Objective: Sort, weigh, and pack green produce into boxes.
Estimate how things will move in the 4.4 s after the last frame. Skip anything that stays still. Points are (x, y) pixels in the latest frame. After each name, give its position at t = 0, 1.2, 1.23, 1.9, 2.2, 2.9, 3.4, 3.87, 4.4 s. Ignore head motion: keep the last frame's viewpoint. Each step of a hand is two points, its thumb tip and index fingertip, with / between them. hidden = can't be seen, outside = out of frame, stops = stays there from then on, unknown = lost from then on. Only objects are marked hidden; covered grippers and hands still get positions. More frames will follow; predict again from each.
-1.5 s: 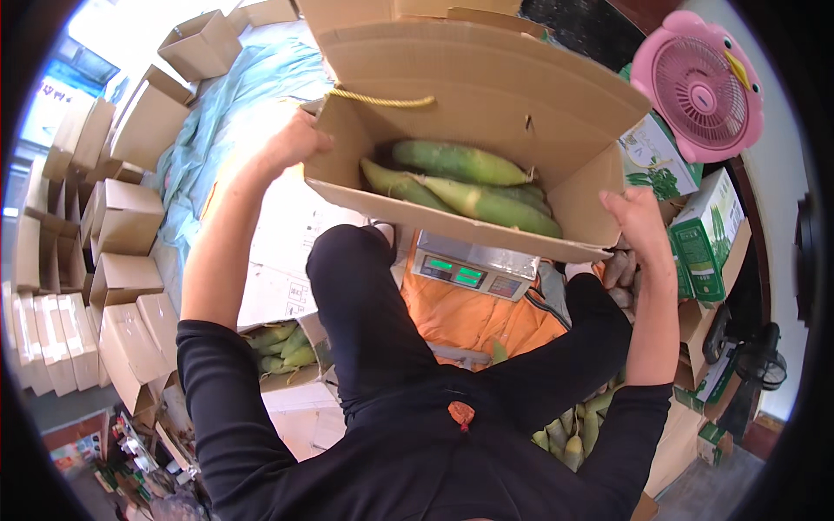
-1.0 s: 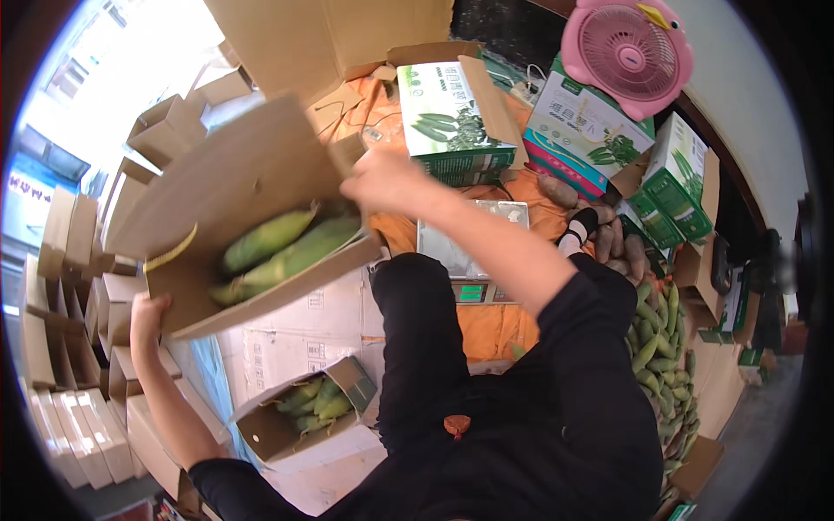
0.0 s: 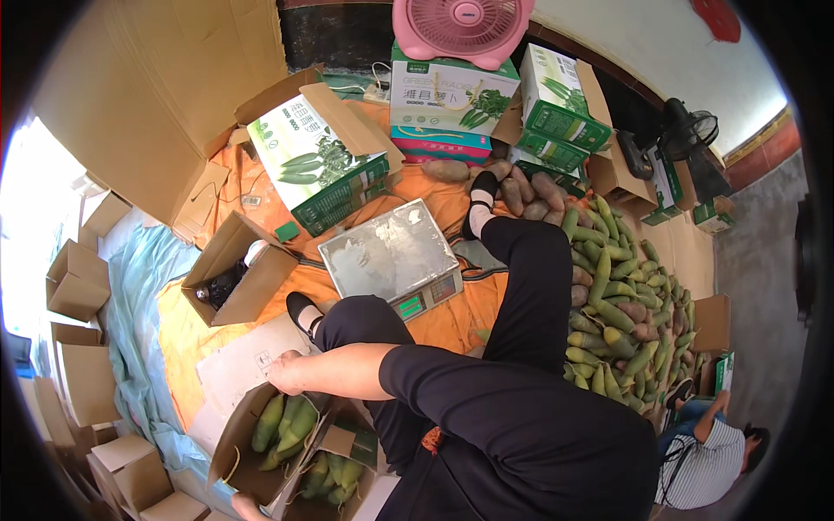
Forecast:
open cardboard box of green radishes: (267, 440) (300, 423) (290, 431) stops
green and white printed box with rope handles: (563, 94) (563, 94) (563, 94) (563, 94) (563, 100) (555, 106) (571, 143) (599, 147) (453, 133)
left hand: (241, 491)/(241, 495) (226, 404)/(226, 405) (232, 395)/(231, 396) (346, 283)/(345, 283) (334, 281)/(332, 280) (310, 291)/(308, 287) (318, 292)/(316, 288) (327, 309)/(327, 302) (370, 303)/(365, 288)
right hand: (288, 384)/(287, 379) (290, 295)/(287, 295) (299, 284)/(296, 284) (568, 142)/(571, 141) (602, 131)/(615, 132) (583, 135)/(585, 138) (614, 178)/(611, 184) (630, 221)/(630, 223) (585, 223)/(591, 217)

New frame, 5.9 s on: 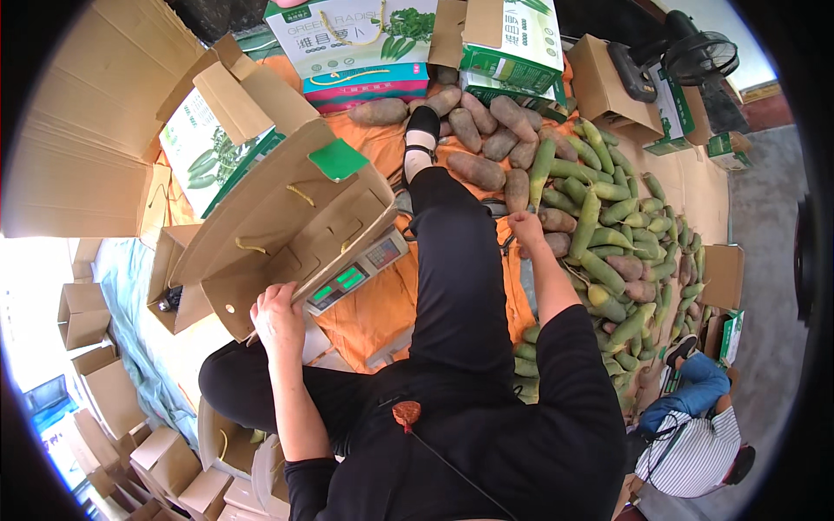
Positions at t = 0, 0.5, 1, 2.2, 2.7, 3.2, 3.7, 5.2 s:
green and white printed box with rope handles: (293, 234) (297, 228) (278, 235) (283, 234) (269, 242) (270, 246) (294, 235) (294, 233)
dark green radish: hidden hidden hidden (576, 258) (335, 167) (311, 244) stops
left hand: (297, 301)/(293, 285) (291, 299)/(287, 292) (283, 301)/(276, 292) (287, 300)/(280, 290) (296, 298)/(292, 292) (298, 299)/(293, 294) (295, 300)/(289, 290) (297, 300)/(295, 294)
right hand: (509, 219)/(508, 218) (533, 271)/(533, 270) (508, 364)/(512, 349) (589, 256)/(600, 242) (336, 222)/(328, 188) (307, 235)/(297, 217) (517, 299)/(519, 291) (574, 303)/(569, 311)

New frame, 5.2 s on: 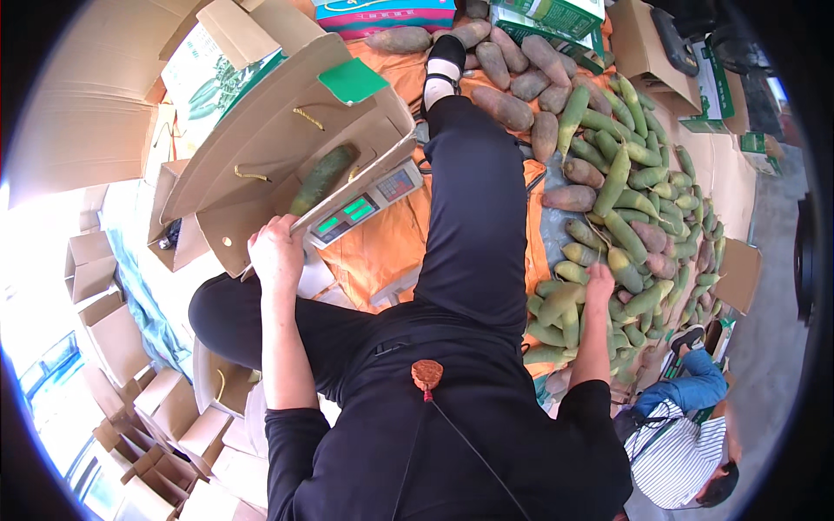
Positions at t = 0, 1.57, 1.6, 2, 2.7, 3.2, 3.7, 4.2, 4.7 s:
green and white printed box with rope handles: (297, 156) (292, 156) (296, 153) (301, 156) (296, 161) (296, 160) (297, 161) (280, 168) (296, 154)
green radish: (562, 301) (334, 187) (334, 187) (334, 187) (334, 187) (334, 187) (334, 187) (334, 187) hidden
long green radish: hidden hidden hidden hidden (538, 339) (559, 256) (551, 68) (336, 148) (306, 193)
right hand: (594, 265)/(587, 272) (439, 79)/(428, 66) (483, 78)/(473, 67) (556, 264)/(563, 264) (525, 312)/(542, 301) (564, 250)/(572, 238) (635, 85)/(636, 36) (316, 151)/(290, 107) (563, 196)/(563, 185)

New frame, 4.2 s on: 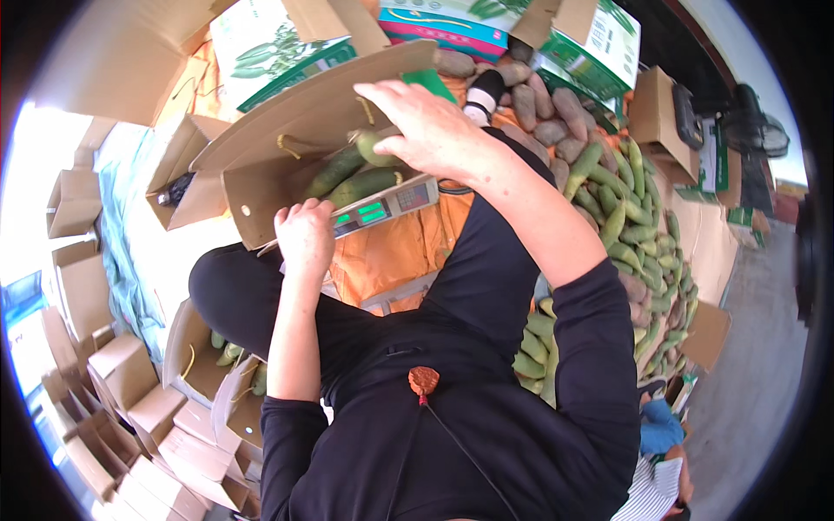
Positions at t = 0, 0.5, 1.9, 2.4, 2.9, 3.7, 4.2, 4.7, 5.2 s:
green and white printed box with rope handles: (319, 150) (336, 141) stops
long green radish: (379, 146) (340, 182) stops
green radish with pale tip: hidden hidden (525, 327) (567, 240) (548, 106) (389, 153) stops
left hand: (329, 221)/(330, 210) (319, 215)/(317, 205) (319, 215)/(321, 208) (329, 217)/(328, 209) (327, 217)/(329, 208) (322, 215)/(319, 207) (321, 214)/(315, 203) (323, 215)/(319, 205) (324, 217)/(323, 210)
right hand: (382, 141)/(368, 91) (565, 234)/(566, 225) (523, 309)/(515, 316) (602, 248)/(583, 248) (712, 104)/(694, 158) (571, 160)/(564, 153) (518, 321)/(517, 324) (491, 323)/(495, 320) (498, 314)/(493, 321)

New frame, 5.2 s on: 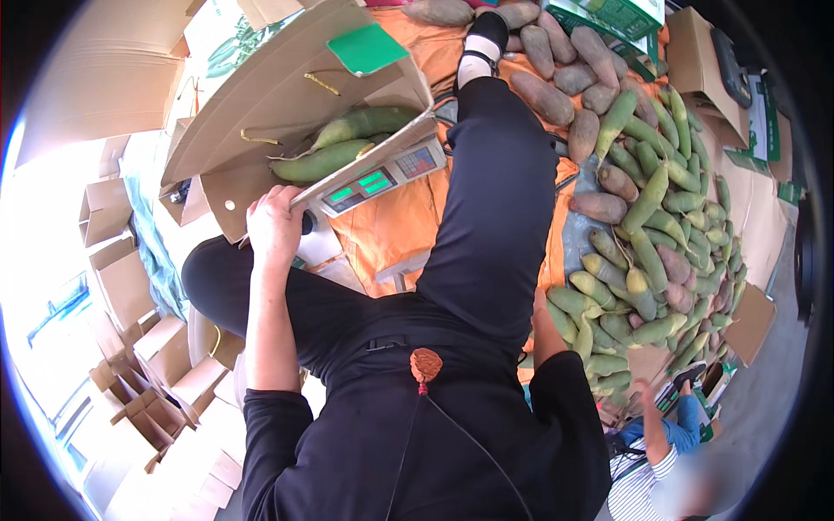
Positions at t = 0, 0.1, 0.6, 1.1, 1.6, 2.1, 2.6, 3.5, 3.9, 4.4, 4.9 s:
green radish with thin root: hidden hidden (578, 252) (614, 108) (365, 79) (345, 139) (345, 139) (350, 128) (363, 99) stops
left hand: (300, 203)/(300, 196) (306, 198)/(306, 192) (303, 202)/(303, 194) (307, 200)/(307, 196) (306, 202)/(306, 194) (303, 202)/(300, 192) (291, 206)/(288, 195) (311, 113)/(327, 126) (302, 135)/(294, 109) (298, 211)/(290, 189) (309, 215)/(295, 188)
right hand: (525, 285)/(519, 291) (528, 285)/(523, 292) (580, 233)/(575, 245) (763, 124)/(739, 161) (315, 9)/(302, 52) (572, 109)/(560, 97) (561, 254)/(558, 254) (529, 259)/(525, 261) (524, 261)/(522, 262) (569, 287)/(568, 290) (570, 331)/(583, 320)

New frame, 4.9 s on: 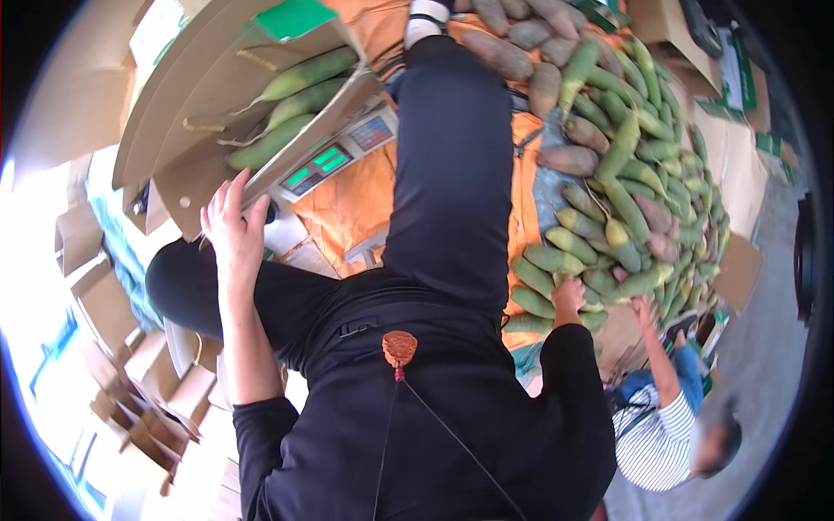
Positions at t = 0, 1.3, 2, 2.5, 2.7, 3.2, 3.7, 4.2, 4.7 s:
tapered green radish: (569, 285) outside (259, 106) stops
green radish: hidden hidden hidden hidden hidden hidden hidden (551, 227) (574, 69)
left hand: (262, 199)/(246, 173) (262, 212)/(235, 179) (258, 210)/(234, 177) (242, 209)/(220, 183) (246, 206)/(224, 180) (236, 203)/(218, 183) (242, 205)/(223, 183) (249, 208)/(229, 185) (249, 206)/(224, 188)
right hand: (555, 292)/(567, 278) (687, 35)/(696, 6) (574, 119)/(575, 110) (537, 238)/(538, 235) (527, 240)/(526, 240) (529, 259)/(532, 253) (534, 260)/(532, 245) (543, 238)/(556, 220) (601, 84)/(631, 49)

